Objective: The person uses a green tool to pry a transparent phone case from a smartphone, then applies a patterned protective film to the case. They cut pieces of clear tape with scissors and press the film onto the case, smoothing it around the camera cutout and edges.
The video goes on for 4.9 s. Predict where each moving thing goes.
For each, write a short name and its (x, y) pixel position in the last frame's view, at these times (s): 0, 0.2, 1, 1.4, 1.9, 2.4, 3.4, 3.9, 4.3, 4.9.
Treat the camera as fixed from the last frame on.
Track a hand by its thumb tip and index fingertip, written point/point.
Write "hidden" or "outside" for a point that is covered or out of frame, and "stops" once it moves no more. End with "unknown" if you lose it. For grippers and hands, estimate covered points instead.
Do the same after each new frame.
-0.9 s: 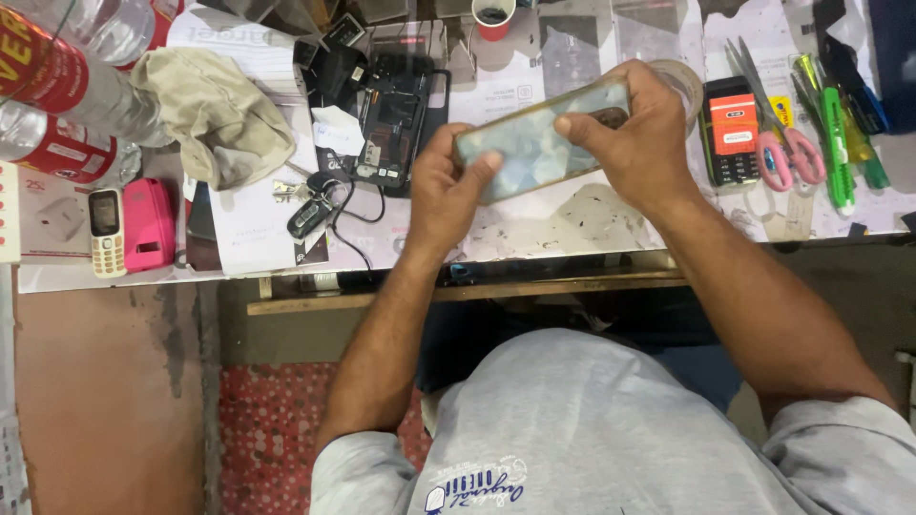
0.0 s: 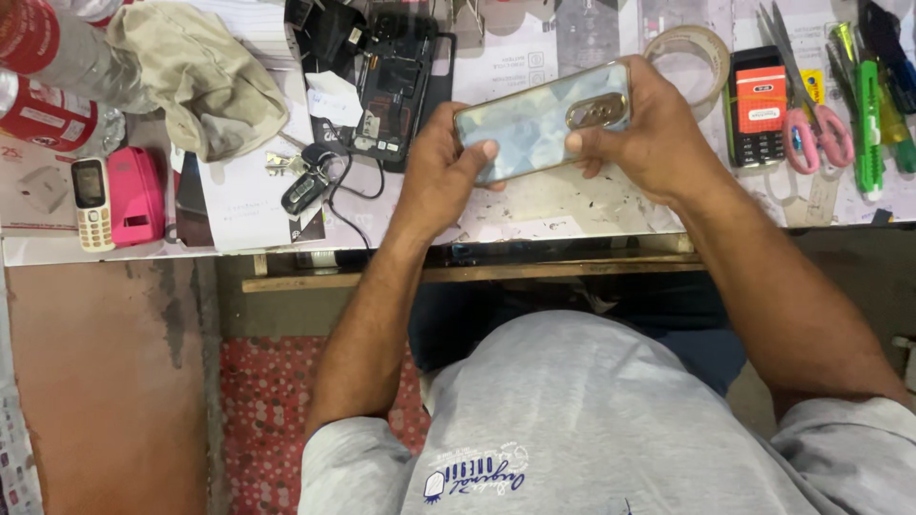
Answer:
light blue smartphone in a clear case: (544, 123) (547, 131) (543, 182) (538, 196) (539, 193) (552, 192) (566, 182) (573, 141) (570, 137) (593, 143)
left hand: (493, 144)/(487, 111) (492, 136)/(495, 132) (541, 150)/(550, 144) (542, 144)/(552, 141) (528, 139)/(546, 130) (528, 138)/(552, 125) (535, 143)/(552, 122) (549, 139)/(544, 102) (549, 137)/(543, 99) (565, 144)/(564, 101)
right hand: (566, 138)/(585, 88) (604, 90)/(591, 89) (590, 119)/(559, 95) (565, 129)/(553, 114) (588, 144)/(569, 104) (604, 117)/(585, 91) (584, 188)/(601, 135) (562, 143)/(565, 92) (562, 138)/(555, 89) (568, 123)/(573, 117)

